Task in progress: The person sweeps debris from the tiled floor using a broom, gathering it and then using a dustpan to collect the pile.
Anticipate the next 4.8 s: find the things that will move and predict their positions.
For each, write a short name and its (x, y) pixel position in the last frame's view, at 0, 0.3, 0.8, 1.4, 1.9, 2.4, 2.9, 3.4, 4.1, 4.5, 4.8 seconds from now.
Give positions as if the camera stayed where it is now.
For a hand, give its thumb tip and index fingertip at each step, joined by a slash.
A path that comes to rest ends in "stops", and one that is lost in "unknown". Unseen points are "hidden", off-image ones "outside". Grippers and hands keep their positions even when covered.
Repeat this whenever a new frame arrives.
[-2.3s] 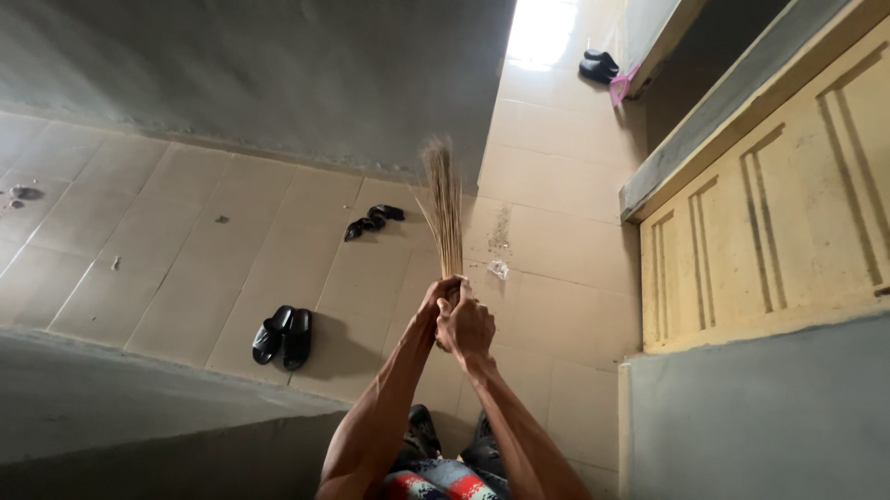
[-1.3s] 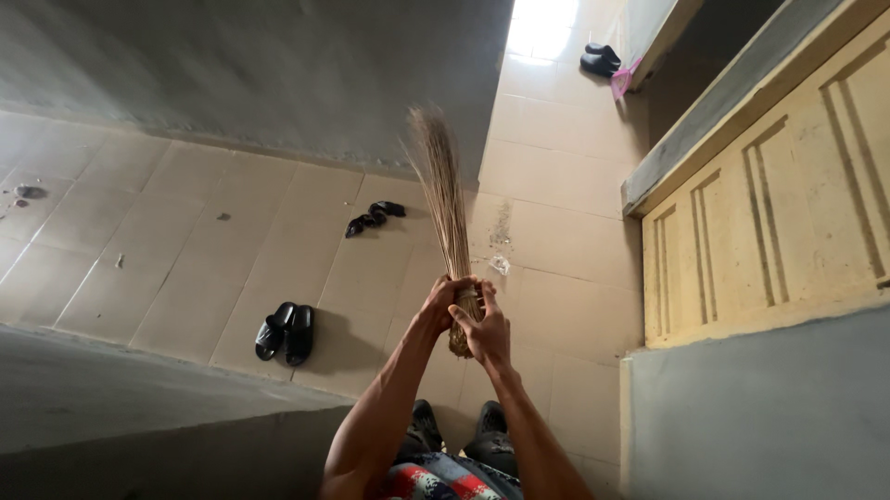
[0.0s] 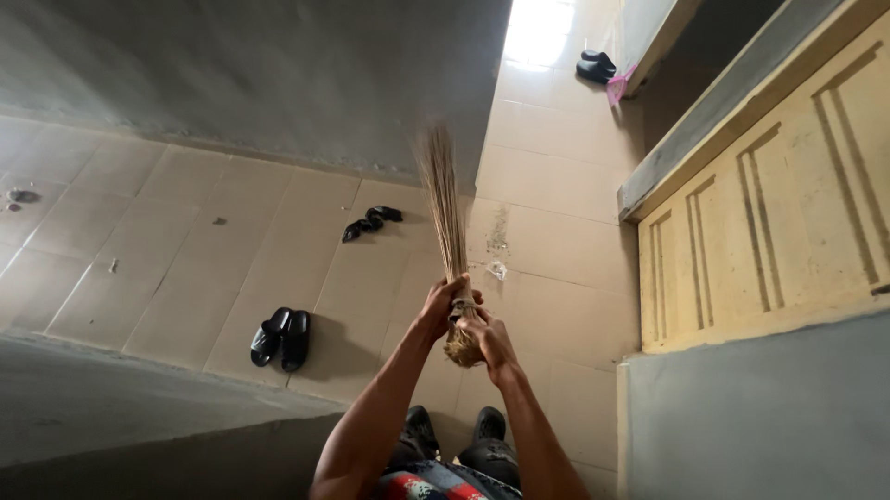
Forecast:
straw hand broom: (453, 257) (450, 263) (452, 278) (451, 288) (449, 300) (480, 355) (501, 418) (450, 406) (455, 391) (473, 400) (429, 369)
blue wrapper: hidden hidden (444, 307) (444, 307) (444, 307) (444, 307) (444, 307) (444, 307) (440, 303) (399, 278) (399, 278)
left hand: (464, 276)/(466, 280) (473, 284)/(469, 295) (466, 304)/(466, 311) (468, 312)/(463, 319) (463, 324)/(461, 328) (456, 346)/(457, 355) (425, 389)/(437, 389) (421, 395)/(433, 396) (432, 382)/(445, 383) (422, 373)/(435, 375) (412, 365)/(426, 368)
right hand: (462, 316)/(465, 305) (451, 351)/(467, 322) (447, 363)/(447, 359) (445, 371)/(445, 372) (440, 376)/(439, 378) (469, 408)/(474, 399) (489, 457)/(491, 453) (449, 461)/(455, 449) (457, 437)/(466, 422) (461, 452)/(466, 444) (434, 415)/(434, 418)

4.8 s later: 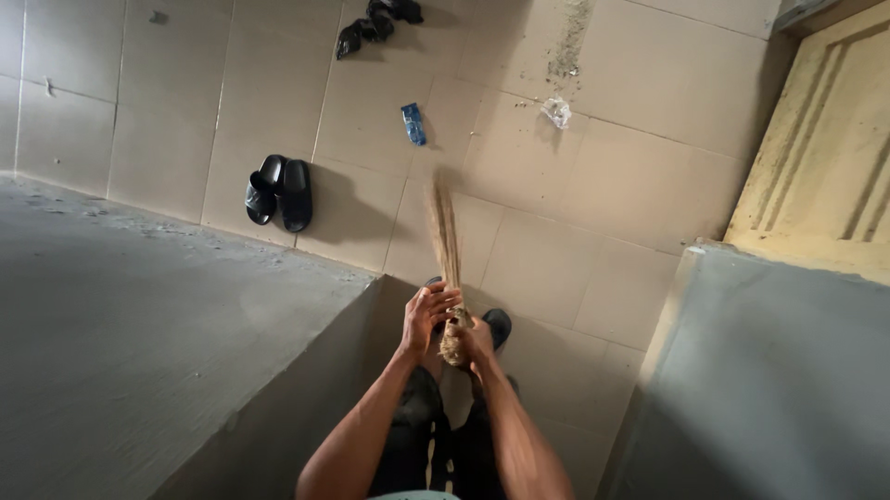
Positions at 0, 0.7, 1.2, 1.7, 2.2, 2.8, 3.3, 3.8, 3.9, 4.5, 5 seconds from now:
straw hand broom: (449, 271) (523, 278) (577, 298) (531, 250) (492, 251) (506, 244) (574, 265) (549, 232) (562, 236) (549, 214) (561, 248)
left hand: (424, 291)/(443, 285) (464, 273)/(480, 271) (487, 260)/(502, 259) (499, 260)/(512, 259) (487, 260)/(501, 259) (480, 266)/(494, 262) (481, 265)/(498, 261) (501, 259)/(515, 258) (507, 256)/(520, 255) (530, 242)/(540, 242) (526, 228)/(537, 228)
right hand: (451, 330)/(452, 327) (507, 332)/(510, 331) (548, 350)/(555, 338) (528, 322)/(535, 304) (494, 311)/(496, 294) (502, 298)/(503, 283) (552, 323)/(561, 303) (553, 298)/(561, 277) (562, 310)/(570, 289) (555, 275)/(557, 259) (556, 302)/(552, 294)

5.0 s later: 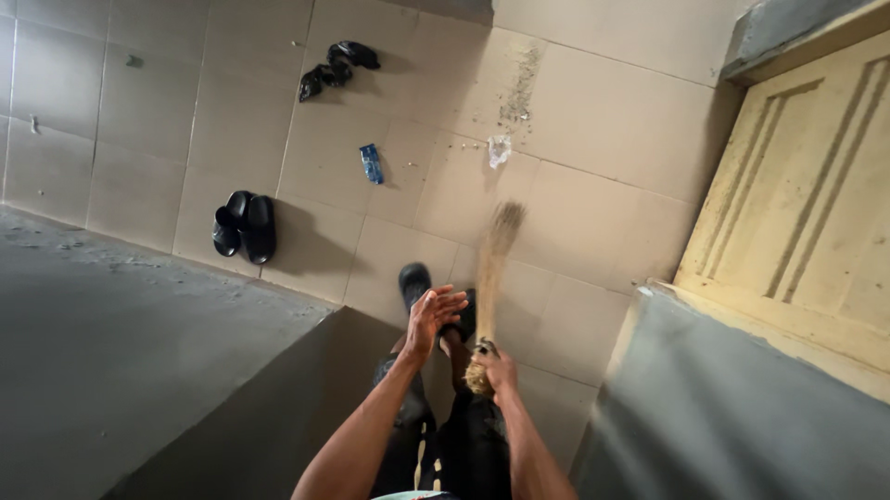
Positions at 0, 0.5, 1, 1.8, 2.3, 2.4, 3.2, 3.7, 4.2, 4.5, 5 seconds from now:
straw hand broom: (488, 299) (467, 275) (438, 245) (451, 253) (520, 283) (507, 268) (465, 238) (460, 232) (450, 241) (425, 222) (435, 283)
crumpled clear plastic scrap: (499, 150) (499, 150) (499, 150) (499, 150) (499, 150) (499, 150) (403, 91) stops
left hand: (432, 292)/(451, 287) (422, 279)/(442, 276) (413, 261)/(434, 260) (416, 257)/(436, 257) (417, 254)/(438, 255) (417, 254)/(437, 256) (407, 245)/(429, 246) (399, 234)/(421, 236) (397, 225)/(419, 228) (393, 227)/(416, 229) (385, 253)/(406, 250)
right hand: (478, 353)/(480, 343) (463, 343)/(472, 323) (451, 307)/(461, 285) (451, 324)/(466, 300) (493, 335)/(513, 326) (486, 318)/(505, 310) (458, 295)/(469, 281) (450, 291)/(461, 277) (440, 299)/(453, 279) (429, 291)/(443, 272) (428, 338)/(443, 321)

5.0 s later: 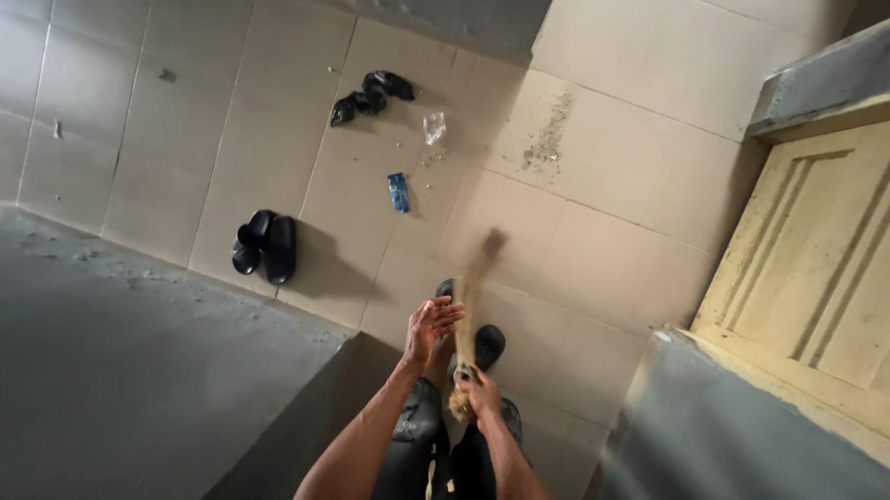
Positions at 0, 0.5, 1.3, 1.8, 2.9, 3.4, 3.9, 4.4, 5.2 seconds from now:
straw hand broom: (467, 326) (474, 334) (473, 319) (484, 273) (540, 251) (619, 251) (634, 247) (620, 216) (544, 232)
left hand: (429, 302)/(446, 297) (429, 316)/(448, 309) (436, 312)/(455, 308) (435, 297)/(453, 294) (484, 267)/(498, 268) (508, 261)/(521, 263) (540, 245)/(551, 249) (561, 237)/(570, 240) (521, 253)/(533, 254)
right hand: (459, 383)/(472, 364) (467, 397)/(476, 375) (469, 386)/(482, 364) (483, 328)/(492, 312) (537, 322)/(550, 301) (598, 303)/(609, 291) (609, 312)/(622, 296) (618, 279)/(623, 260) (557, 303)/(561, 282)

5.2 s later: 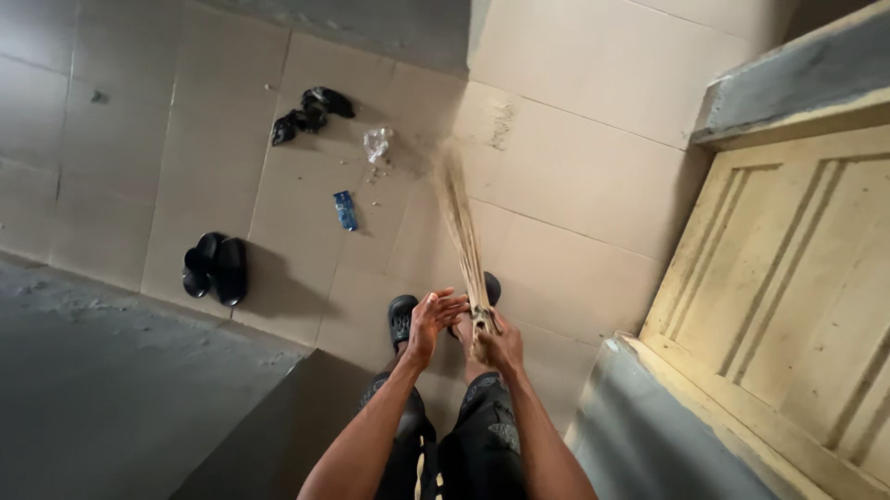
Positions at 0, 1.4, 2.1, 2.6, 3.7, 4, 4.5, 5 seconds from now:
straw hand broom: (470, 261) (482, 306) (432, 301) (420, 293) (426, 246) (491, 254) (466, 237) (529, 227)
left hand: (432, 294)/(451, 290) (382, 304)/(406, 296) (373, 302)/(396, 294) (368, 307)/(393, 299) (394, 285)/(416, 277) (409, 275)/(430, 268) (430, 272)/(449, 265) (441, 266)/(458, 261)
right hand: (481, 334)/(488, 310) (468, 367)/(484, 348) (434, 369)/(446, 338) (424, 371)/(429, 346) (452, 307)/(452, 285) (495, 326)/(503, 304) (491, 305)/(494, 281) (530, 288)/(538, 270)

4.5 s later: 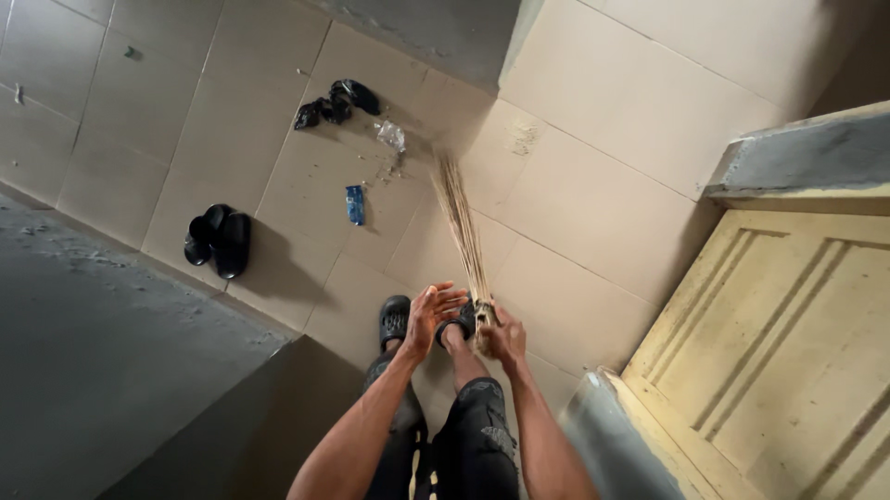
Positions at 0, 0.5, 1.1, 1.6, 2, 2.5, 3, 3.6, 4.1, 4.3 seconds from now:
straw hand broom: (470, 257) (533, 257) (542, 229) (493, 210) (541, 202) (509, 211) (476, 209) (444, 192) (434, 173) (444, 189)
left hand: (431, 288)/(450, 283) (442, 284)/(459, 280) (445, 260)/(464, 261) (438, 252)/(457, 254) (431, 246)/(451, 249) (426, 244)/(447, 246) (413, 244)/(434, 245) (402, 240)/(423, 240) (389, 241)/(410, 239) (381, 243)/(403, 241)
right hand: (483, 328)/(490, 304) (524, 318)/(535, 300) (527, 304)/(541, 284) (498, 281)/(512, 254) (524, 267)/(535, 253) (501, 280)/(515, 260) (474, 287)/(489, 267) (451, 259)/(460, 243) (443, 237)/(450, 222) (443, 263)/(453, 247)

